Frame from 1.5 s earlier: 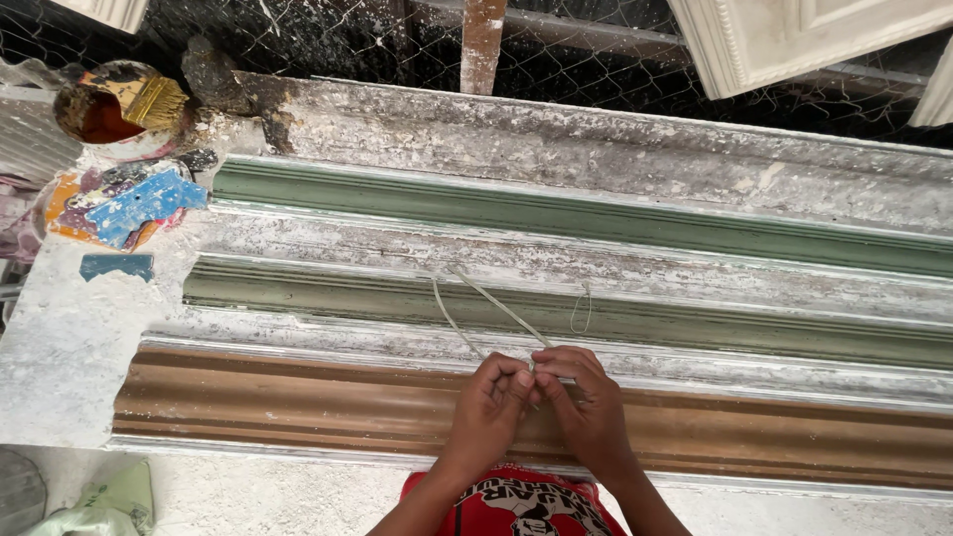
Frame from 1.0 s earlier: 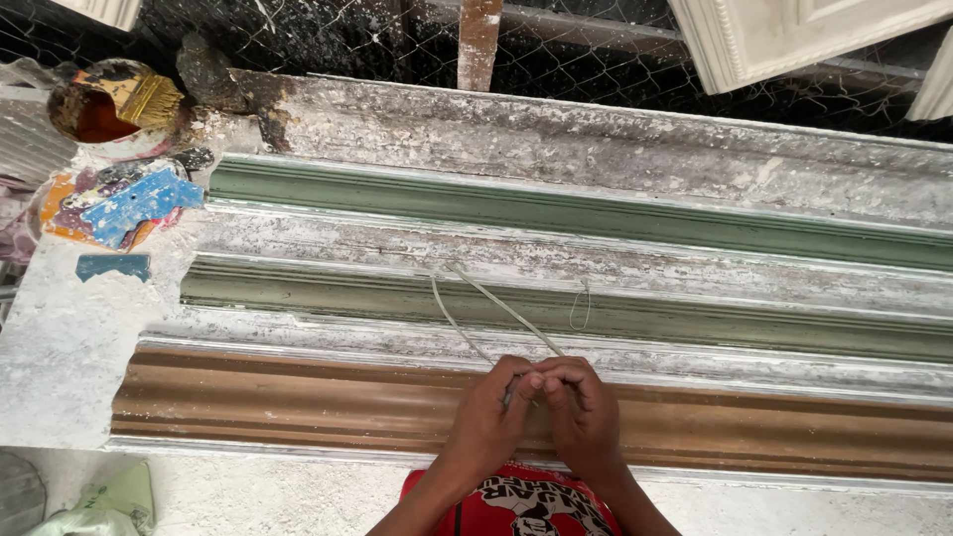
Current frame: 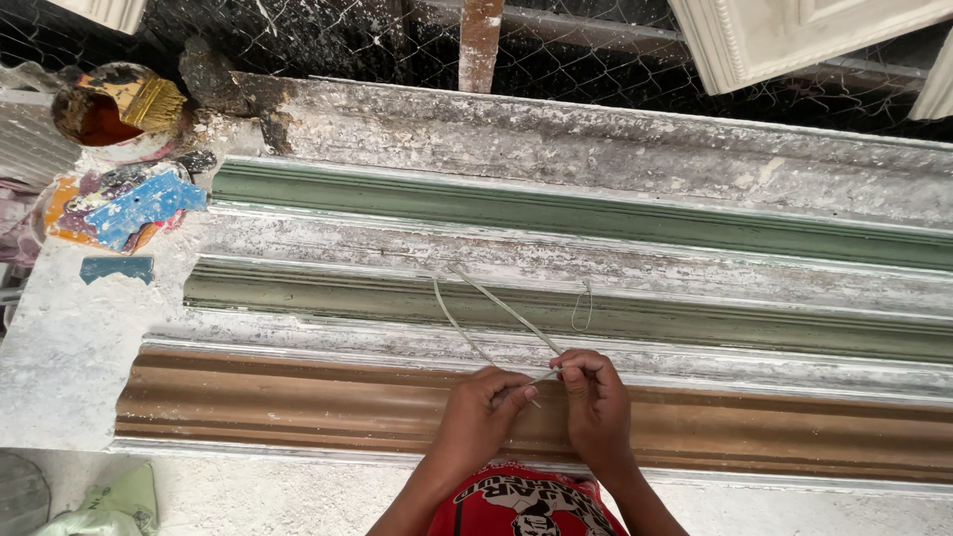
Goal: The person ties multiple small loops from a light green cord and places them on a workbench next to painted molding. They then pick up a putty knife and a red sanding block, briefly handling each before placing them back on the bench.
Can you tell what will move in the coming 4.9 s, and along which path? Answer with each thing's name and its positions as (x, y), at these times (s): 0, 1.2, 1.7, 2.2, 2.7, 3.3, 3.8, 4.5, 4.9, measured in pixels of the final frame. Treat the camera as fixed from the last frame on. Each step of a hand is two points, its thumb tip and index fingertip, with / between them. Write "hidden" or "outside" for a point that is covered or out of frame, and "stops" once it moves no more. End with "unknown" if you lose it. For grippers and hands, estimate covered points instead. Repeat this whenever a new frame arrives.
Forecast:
light green cord: (543, 378) (539, 394) (535, 370) (519, 395) (558, 413) (523, 386) (534, 363) (528, 399) (591, 380)
dark blue putty scraper: (116, 268) (116, 268) (116, 268) (116, 268) (116, 268) (116, 268) (116, 268) (68, 330) (235, 287)
left hand: (531, 391)/(531, 384) (512, 407)/(515, 418) (503, 387)/(521, 391) (514, 372)/(528, 366) (535, 438)/(547, 445) (502, 357)/(498, 346) (361, 297)/(355, 286) (121, 329)/(54, 324) (253, 313)/(237, 317)
right hand: (566, 370)/(561, 363) (564, 386)/(555, 402) (578, 367)/(568, 371) (552, 423)/(564, 430) (588, 381)/(588, 391) (553, 404)/(563, 407) (581, 361)/(584, 362) (568, 404)/(571, 412) (618, 369)/(621, 375)

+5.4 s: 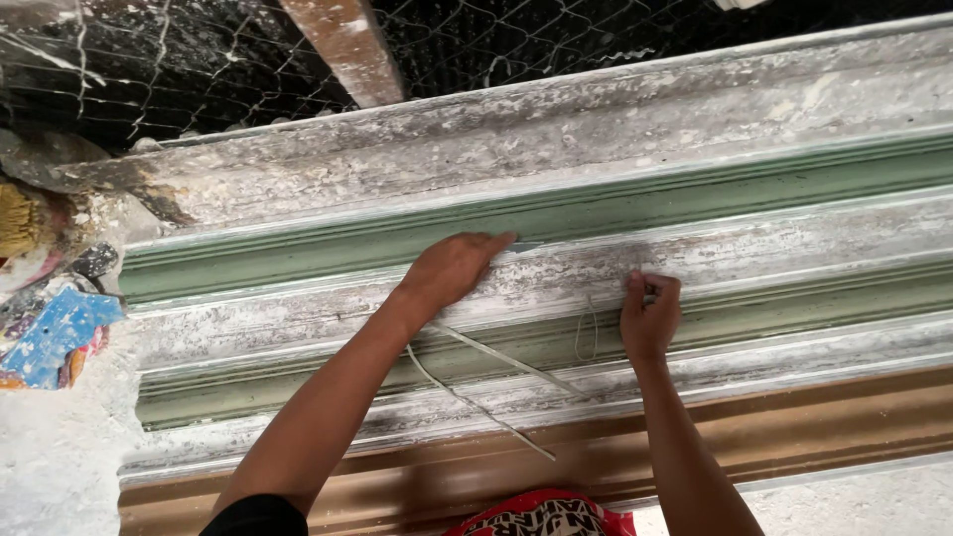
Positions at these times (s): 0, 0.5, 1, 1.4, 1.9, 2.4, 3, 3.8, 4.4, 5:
light green cord: (640, 283) (627, 280) (627, 287) (625, 282) (620, 268) (640, 317) (609, 358) (583, 409) (588, 391) (559, 399)
dark blue putty scraper: (518, 246) (443, 253) (379, 269) (162, 294) (6, 361) (30, 373) stops
left hand: (482, 263)/(510, 234) (399, 268)/(436, 244) (336, 284)/(380, 259) (182, 298)/(186, 299) (157, 297)/(127, 312) (349, 254)/(352, 243) (430, 421)/(421, 418) (574, 419)/(589, 429) (547, 386)/(568, 399) (544, 359)/(533, 364)
right hand: (634, 267)/(645, 272) (620, 268)/(632, 276) (621, 268)/(633, 276) (628, 257)/(644, 264) (641, 249)/(655, 256) (673, 306)/(681, 309) (628, 353)/(633, 353) (603, 366)/(601, 373) (608, 352)/(609, 361) (580, 376)/(584, 382)

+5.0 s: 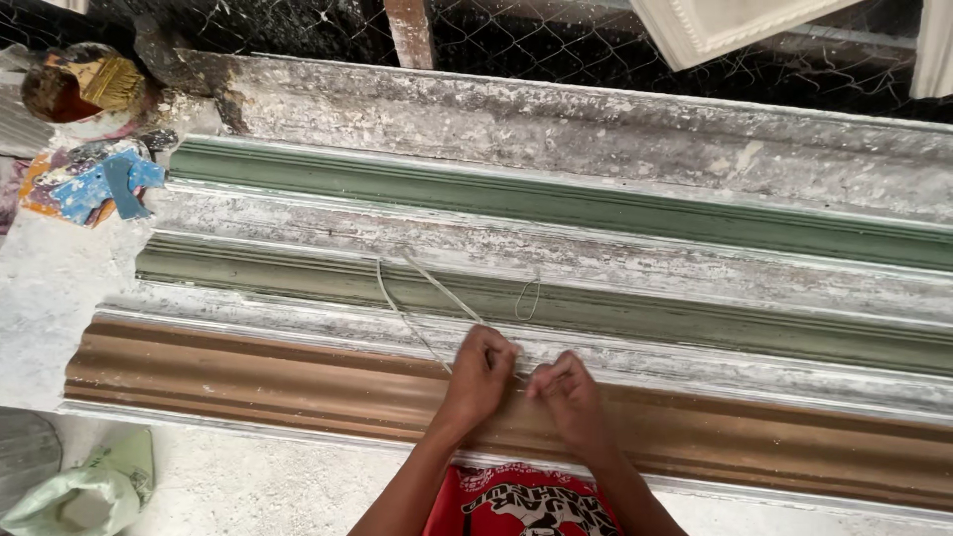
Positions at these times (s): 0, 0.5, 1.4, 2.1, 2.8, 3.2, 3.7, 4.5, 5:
light green cord: (521, 378) (560, 369) (533, 368) (505, 296) (505, 296) (505, 296) (505, 296) hidden hidden
light green cord: (451, 296) (451, 296) (451, 296) (448, 295) (456, 322) (581, 368) (562, 366) hidden hidden
left hand: (517, 347)/(506, 350) (546, 387)/(557, 396) (508, 377)/(510, 375) (492, 328)/(496, 312) (514, 380)/(518, 361) (565, 410)/(567, 407) (548, 373)/(550, 374) (462, 391)/(467, 362) (392, 407)/(389, 418)
right hand: (545, 372)/(547, 381) (575, 349)/(574, 358) (567, 358)/(567, 364) (617, 350)/(600, 348) (580, 361)/(549, 368) (561, 351)/(537, 355) (583, 347)/(556, 348) (440, 334)/(436, 348) (368, 374)/(369, 378)

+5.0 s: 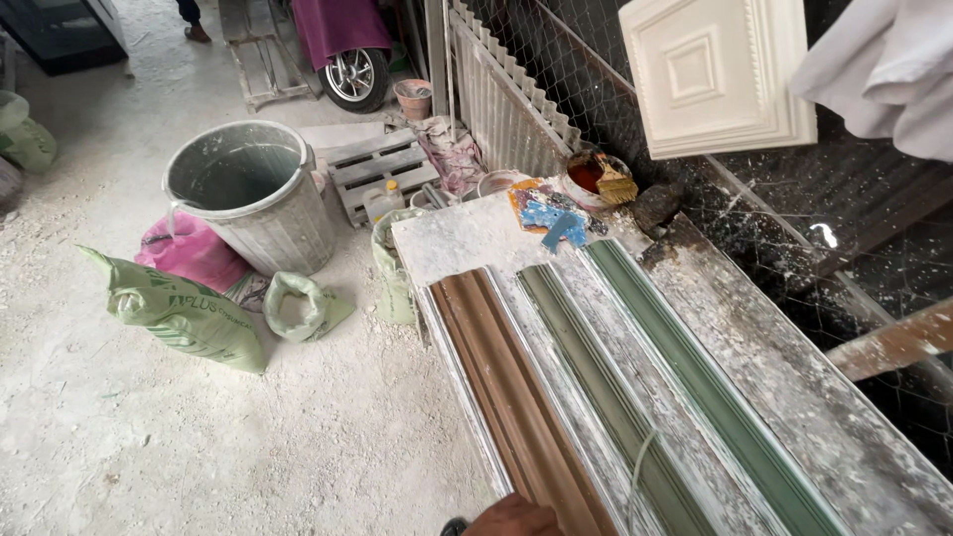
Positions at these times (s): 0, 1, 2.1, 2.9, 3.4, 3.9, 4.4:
light green cord: hidden (572, 455) (524, 484) (553, 481) (574, 480) (574, 478) (564, 468)
left hand: outside (544, 486)/(535, 486) (560, 529)/(566, 527) (566, 490)/(569, 493) (565, 458)/(570, 471) (565, 460)/(568, 468) (557, 479)/(559, 475)
right hand: (578, 491)/(560, 488) (546, 448)/(533, 441) (539, 526)/outside (562, 481)/(558, 489) (577, 477)/(574, 465) (582, 479)/(593, 472) (572, 481)/(573, 474)

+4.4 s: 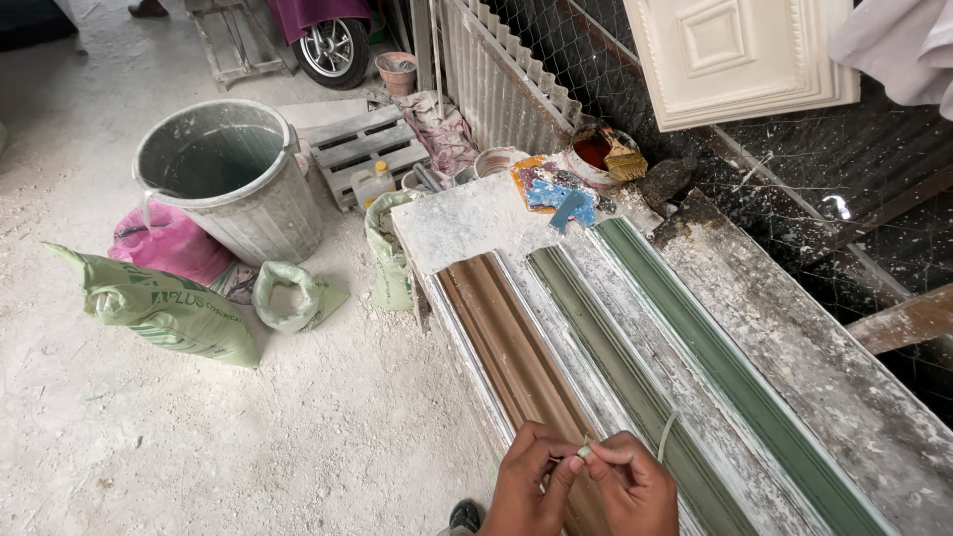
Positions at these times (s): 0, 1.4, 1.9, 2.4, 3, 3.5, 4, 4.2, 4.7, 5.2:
light green cord: (585, 450) (575, 458) (574, 452) (581, 461) (581, 465) (582, 455) (574, 456) (580, 464) (595, 492) (560, 456)
left hand: (579, 461)/(580, 456) (564, 456)/(568, 455) (568, 459)/(567, 456) (580, 464)/(573, 462) (580, 473)/(571, 471) (575, 468)/(562, 458) (557, 451)/(560, 464) (558, 452)/(562, 465) (581, 482)/(567, 508) (550, 460)/(555, 466)
right hand: (590, 460)/(590, 453) (573, 470)/(578, 455) (580, 464)/(573, 462) (588, 466)/(586, 464) (595, 466)/(592, 464) (614, 450)/(609, 444) (583, 470)/(573, 452) (567, 466)/(562, 450) (601, 478)/(601, 487) (579, 449)/(570, 447)

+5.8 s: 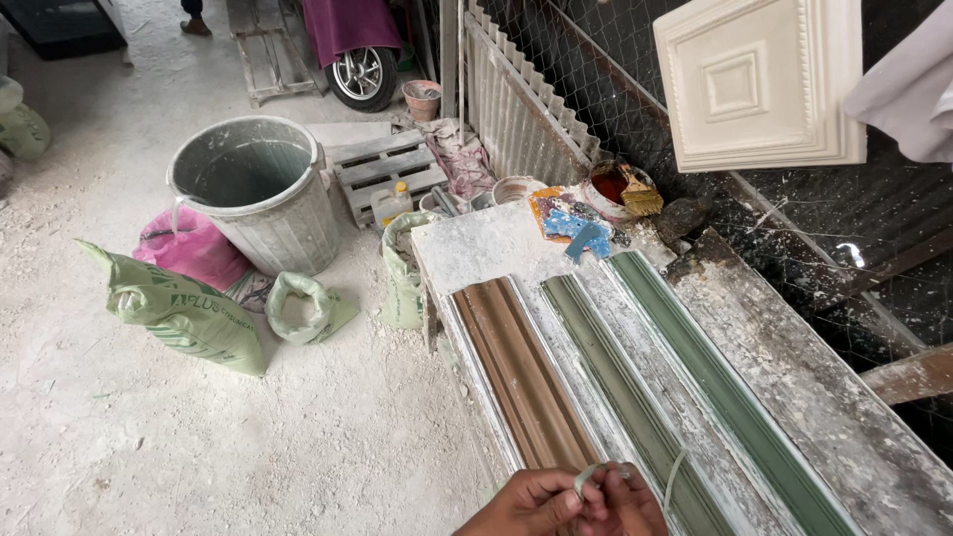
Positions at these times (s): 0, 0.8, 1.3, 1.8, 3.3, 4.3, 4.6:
light green cord: (590, 473) (597, 509) (558, 510) outside outside outside outside
light green cord: (667, 494) (667, 494) (667, 494) (667, 494) (667, 494) (667, 494) (656, 529)
left hand: (574, 490)/(594, 497) (582, 532)/outside (558, 460)/(552, 456) outside outside outside (599, 535)/(601, 518)
right hand: (611, 467)/(604, 459) (622, 497)/(621, 497) outside outside outside outside outside

